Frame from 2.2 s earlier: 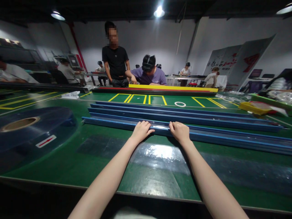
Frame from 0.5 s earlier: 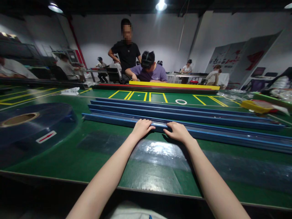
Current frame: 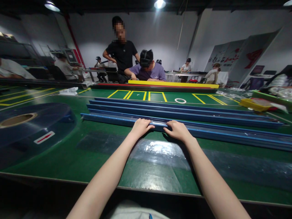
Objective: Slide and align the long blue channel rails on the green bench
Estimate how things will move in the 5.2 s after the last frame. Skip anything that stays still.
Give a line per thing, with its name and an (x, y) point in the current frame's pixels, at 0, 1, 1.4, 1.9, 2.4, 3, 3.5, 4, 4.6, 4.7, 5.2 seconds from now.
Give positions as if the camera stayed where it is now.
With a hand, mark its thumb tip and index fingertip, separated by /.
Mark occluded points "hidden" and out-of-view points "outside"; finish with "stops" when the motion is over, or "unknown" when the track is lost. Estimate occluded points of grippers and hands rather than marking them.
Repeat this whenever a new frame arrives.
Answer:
long blue channel rail: (177, 128) (178, 128) (178, 128) (178, 128) (178, 128) (184, 129) (184, 129) (184, 129) (184, 130) (184, 131) (188, 131)
left hand: (154, 127)/(149, 126) (154, 127)/(149, 126) (155, 127)/(149, 125) (154, 127)/(149, 125) (154, 127)/(149, 124) (151, 126)/(147, 124) (150, 125)/(147, 125) (151, 125)/(147, 125) (149, 129)/(145, 126) stops
right hand: (164, 128)/(167, 129) (161, 128)/(164, 128) (161, 127)/(165, 127) (161, 126)/(163, 126) (162, 126)/(164, 127) (172, 127)/(175, 130) (172, 128)/(174, 130) (163, 128)/(165, 126) (168, 128)/(168, 128) (170, 129)/(170, 129) (173, 131)/(175, 131)

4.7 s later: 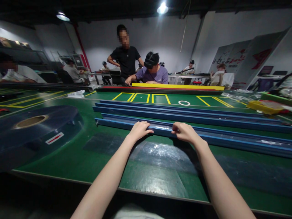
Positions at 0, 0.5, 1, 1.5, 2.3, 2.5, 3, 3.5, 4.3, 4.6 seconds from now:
right hand: (174, 132)/(174, 132) (177, 134)/(179, 134) (175, 135)/(177, 137) (168, 134)/(170, 134) (167, 134)/(169, 133) (167, 134)/(169, 133) (167, 134)/(170, 133) (167, 134)/(169, 133) stops

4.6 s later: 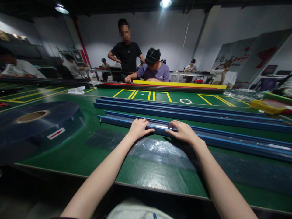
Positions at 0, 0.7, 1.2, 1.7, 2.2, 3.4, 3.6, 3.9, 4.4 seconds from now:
long blue channel rail: (194, 134) (192, 134) (193, 135) (194, 136) (194, 136) (202, 141) (201, 141) (199, 140) (192, 140)
left hand: (154, 130)/(147, 127) (151, 130)/(146, 125) (149, 130)/(144, 126) (150, 130)/(143, 127) (149, 130)/(143, 127) (153, 135)/(150, 130) (152, 135)/(149, 130) (146, 133)/(144, 129) (141, 132)/(137, 128)
right hand: (167, 130)/(169, 129) (163, 130)/(163, 131) (168, 132)/(171, 134) (169, 133)/(171, 134) (163, 132)/(166, 132) (171, 136)/(175, 138) (171, 136)/(175, 138) (161, 135)/(166, 135) (151, 133)/(154, 133)

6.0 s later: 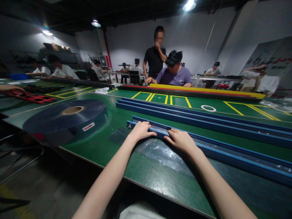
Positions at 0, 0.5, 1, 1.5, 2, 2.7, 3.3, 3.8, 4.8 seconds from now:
long blue channel rail: (216, 151) (217, 151) (216, 153) (215, 155) (218, 156) (217, 156) (217, 156) (218, 157) (236, 160)
left hand: (156, 135)/(151, 131) (156, 135)/(151, 130) (154, 133)/(150, 131) (150, 126)/(149, 131) (143, 123)/(143, 129) (139, 122)/(139, 126) (137, 122)/(137, 125) (133, 120)/(132, 124) (190, 141)/(184, 135)
right hand: (165, 137)/(169, 137) (166, 137)/(169, 138) (170, 139)/(174, 142) (171, 141)/(176, 145) (171, 141)/(176, 145) (171, 141)/(175, 145) (171, 141)/(175, 145) (171, 141)/(175, 145) (195, 147)/(195, 138)

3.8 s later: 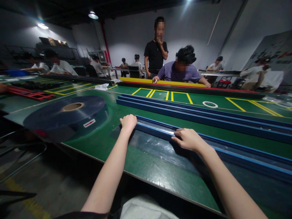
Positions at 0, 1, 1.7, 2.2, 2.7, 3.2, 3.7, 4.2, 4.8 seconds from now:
long blue channel rail: (219, 152) (237, 156) (228, 148) (212, 139) (201, 134) (199, 130) (199, 127) (198, 126) (196, 125)
left hand: (134, 117)/(133, 120) (191, 136)/(185, 131) (176, 126)/(174, 127) (158, 118)/(158, 119) (148, 114)/(148, 114) (147, 112)/(148, 112) (146, 110)/(147, 110) (172, 116)/(171, 114) (171, 113)/(171, 111)
right hand: (172, 137)/(176, 141) (196, 143)/(196, 134) (194, 140)/(196, 131) (211, 136)/(211, 132) (221, 134)/(224, 136) (219, 129)/(219, 131) (214, 125)/(215, 128) (212, 124)/(212, 124) (206, 122)/(206, 119)

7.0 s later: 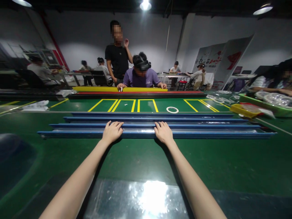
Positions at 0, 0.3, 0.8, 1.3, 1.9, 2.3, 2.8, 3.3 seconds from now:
left hand: (121, 128)/(124, 123) (120, 127)/(123, 123) (119, 125)/(122, 122) (122, 122)/(123, 120) (141, 116)/(141, 111) (144, 116)/(143, 112) (146, 115)/(142, 113) (146, 114)/(142, 107)
right hand: (155, 127)/(155, 123) (153, 126)/(155, 122) (151, 125)/(154, 121) (152, 126)/(154, 122) (158, 115)/(159, 112) (156, 116)/(158, 114) (155, 116)/(159, 114) (156, 114)/(160, 108)

